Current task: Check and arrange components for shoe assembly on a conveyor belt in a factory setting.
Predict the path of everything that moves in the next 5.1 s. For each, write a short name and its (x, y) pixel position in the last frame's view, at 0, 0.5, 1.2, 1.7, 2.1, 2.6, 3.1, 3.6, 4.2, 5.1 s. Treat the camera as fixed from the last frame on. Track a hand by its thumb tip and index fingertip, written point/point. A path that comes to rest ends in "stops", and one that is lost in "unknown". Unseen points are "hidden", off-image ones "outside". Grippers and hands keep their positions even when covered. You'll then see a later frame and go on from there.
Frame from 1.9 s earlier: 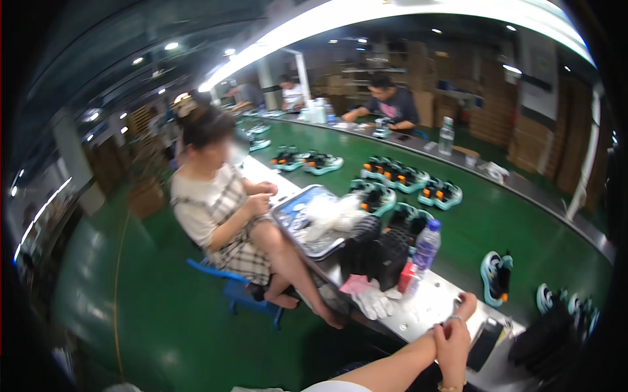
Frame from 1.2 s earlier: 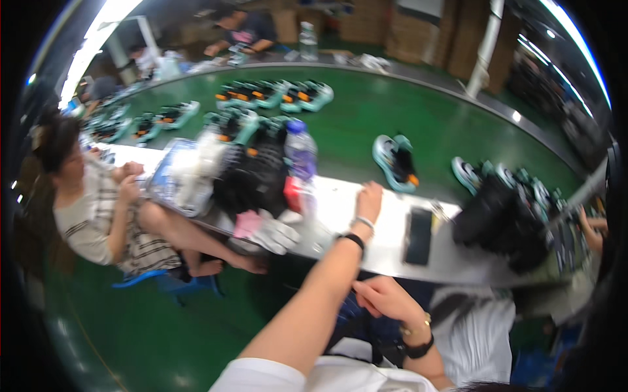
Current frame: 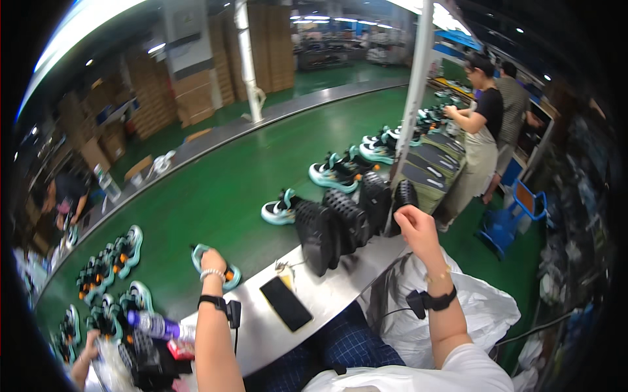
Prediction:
black and mint sneaker: (216, 267) (225, 240) (204, 267) (220, 264) (214, 261) (214, 263) (220, 263) (213, 263) (195, 272) (195, 272)
black and mint sneaker: (282, 210) (282, 210) (282, 210) (282, 210) (282, 210) (282, 210) (282, 210) (282, 210) (269, 231) (225, 257)
black perforated shoe insert: (375, 198) (375, 204) (279, 219) (222, 266) hidden hidden hidden hidden hidden hidden
black perforated shoe insert: (405, 201) (405, 201) (405, 201) (405, 201) (405, 201) (405, 201) (405, 201) (407, 202) (501, 231) (228, 255)
left hand: (215, 256)/(215, 257) (234, 239)/(231, 232) (232, 272)/(229, 273) (209, 252)/(200, 246) (204, 253)/(209, 257) (210, 255)/(215, 263) (218, 261)/(203, 254) (211, 267)/(198, 253) (282, 246)/(278, 230) (238, 272)/(230, 266)
right hand: (398, 215)/(398, 218) (369, 198)/(381, 199) (304, 230)/(324, 218) (224, 268)/(245, 262) (211, 261)/(217, 261) (211, 258)/(217, 259) (331, 248)/(327, 239) (396, 209)/(415, 199) (499, 242)/(498, 238) (229, 262)/(241, 252)

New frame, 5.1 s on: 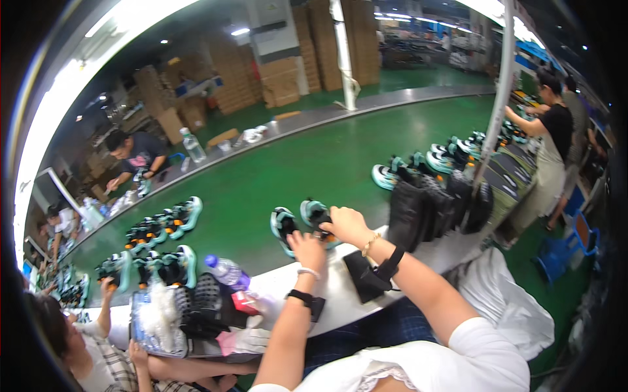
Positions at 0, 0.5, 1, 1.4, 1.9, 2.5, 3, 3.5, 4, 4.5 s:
black and mint sneaker: (319, 221) (308, 221) (305, 221) (302, 229) (280, 249) stops
left hand: (323, 241)/(316, 234) (319, 246)/(312, 239) (314, 249)/(309, 240) (300, 220)/(298, 217) (311, 175)/(308, 167) (296, 177)/(297, 169) (318, 163)/(322, 157) (330, 164)/(332, 160) (320, 165)/(331, 163) (311, 175)/(325, 193)
right hand: (323, 226)/(335, 219) (313, 224)/(315, 225) (308, 228)/(311, 225) (317, 259)/(318, 262) (320, 329)/(315, 320) (319, 309)/(320, 297) (335, 290)/(335, 292) (321, 302)/(323, 293) (323, 292)/(323, 287) (321, 299)/(318, 292)

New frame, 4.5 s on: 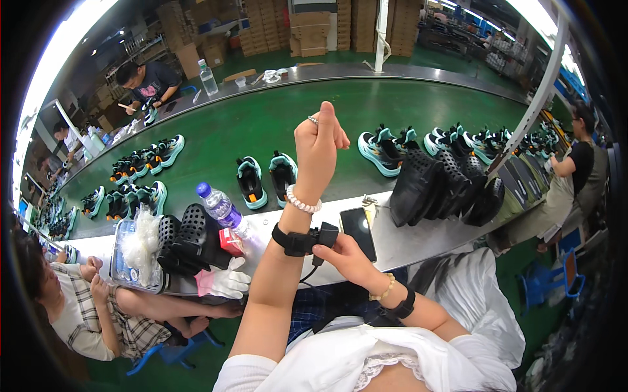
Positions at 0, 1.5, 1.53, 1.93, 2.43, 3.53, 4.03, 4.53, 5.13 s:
black and mint sneaker: (380, 152) (380, 152) (380, 152) (380, 152) (380, 152) (380, 152) (380, 152) (355, 156) (356, 169)
left hand: (330, 109)/(339, 133) (339, 189)/(332, 191) (339, 191)/(332, 193) (311, 197)/(307, 197) (314, 202)/(313, 200) (304, 196)/(312, 200) (336, 180)/(336, 173) (341, 159)/(338, 156) (335, 175)/(334, 169)
right hand: (311, 250)/(308, 243) (289, 236)/(291, 229) (287, 238)/(288, 231) (274, 233)/(261, 252) (330, 159)/(319, 171) (384, 215)/(375, 226) (393, 233)/(386, 237) (391, 234)/(385, 237) (397, 236)/(391, 239)

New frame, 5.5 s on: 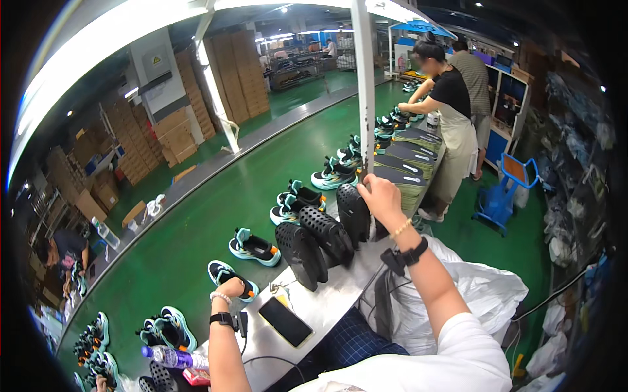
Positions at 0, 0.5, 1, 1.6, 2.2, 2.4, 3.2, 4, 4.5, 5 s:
black and mint sneaker: (233, 281) (234, 283) (230, 285) (226, 280) (226, 282) (227, 280) (219, 286) (215, 279) (217, 284) (217, 284)
black and mint sneaker: (255, 248) (255, 248) (255, 248) (255, 248) (255, 248) (255, 248) (255, 248) (236, 271) (227, 278) (220, 277)
black perforated shoe insert: (353, 209) (359, 181) (234, 280) (238, 275) (233, 278) hidden hidden hidden hidden hidden
black perforated shoe insert: (388, 209) (388, 209) (388, 209) (388, 209) (388, 209) (388, 209) (388, 209) (387, 198) (228, 272) hidden
left hand: (239, 287)/(237, 287) (237, 287)/(238, 283) (249, 303)/(229, 292) (251, 303)/(233, 292) (247, 301)/(234, 288) (246, 302)/(231, 289) (232, 303)/(222, 296) (242, 282)/(236, 277) (242, 289)/(236, 283) (241, 295)/(235, 291)
right hand: (356, 186)/(366, 186) (352, 189)/(372, 185) (229, 286)/(247, 276) (220, 276)/(232, 259) (221, 282)/(227, 276) (222, 280)/(228, 279) (230, 301)/(226, 286) (381, 208)/(394, 195) (225, 277)/(231, 265) (229, 278)/(231, 278)

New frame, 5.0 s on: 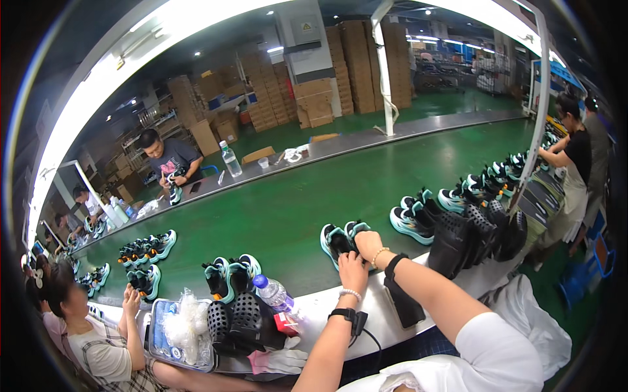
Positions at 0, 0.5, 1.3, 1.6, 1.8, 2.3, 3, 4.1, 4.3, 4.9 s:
black and mint sneaker: (337, 246) (337, 246) (324, 241) (323, 244) (323, 242) (317, 254) stops
black and mint sneaker: (360, 238) (355, 237) (355, 242) (354, 243) (355, 242) (340, 252) stops
left hand: (366, 263)/(361, 257) (358, 266)/(353, 261) (352, 248)/(336, 229) (349, 250)/(332, 238) (346, 244)/(331, 236) (310, 256)/(303, 250) (372, 331)/(369, 339) outside outside outside
right hand: (358, 242)/(360, 243) (352, 239)/(353, 241) (358, 269)/(354, 259) (351, 280)/(350, 262) (358, 279)/(355, 261) (436, 295)/(432, 299) (441, 290)/(439, 294) (439, 294)/(439, 299) stops

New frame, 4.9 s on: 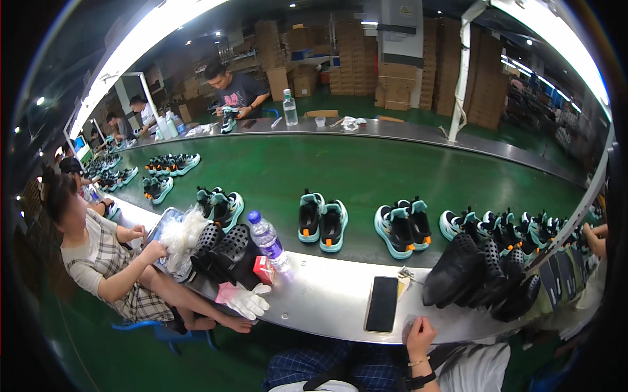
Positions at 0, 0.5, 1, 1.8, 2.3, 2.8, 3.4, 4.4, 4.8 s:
left hand: (235, 373)/(234, 375) (269, 369)/(265, 370) (297, 359)/(292, 357) (269, 351)/(266, 347) (305, 355)/(301, 360) (346, 307)/(346, 290) (338, 298)/(343, 297) (340, 300)/(344, 290) (338, 297)/(342, 287)

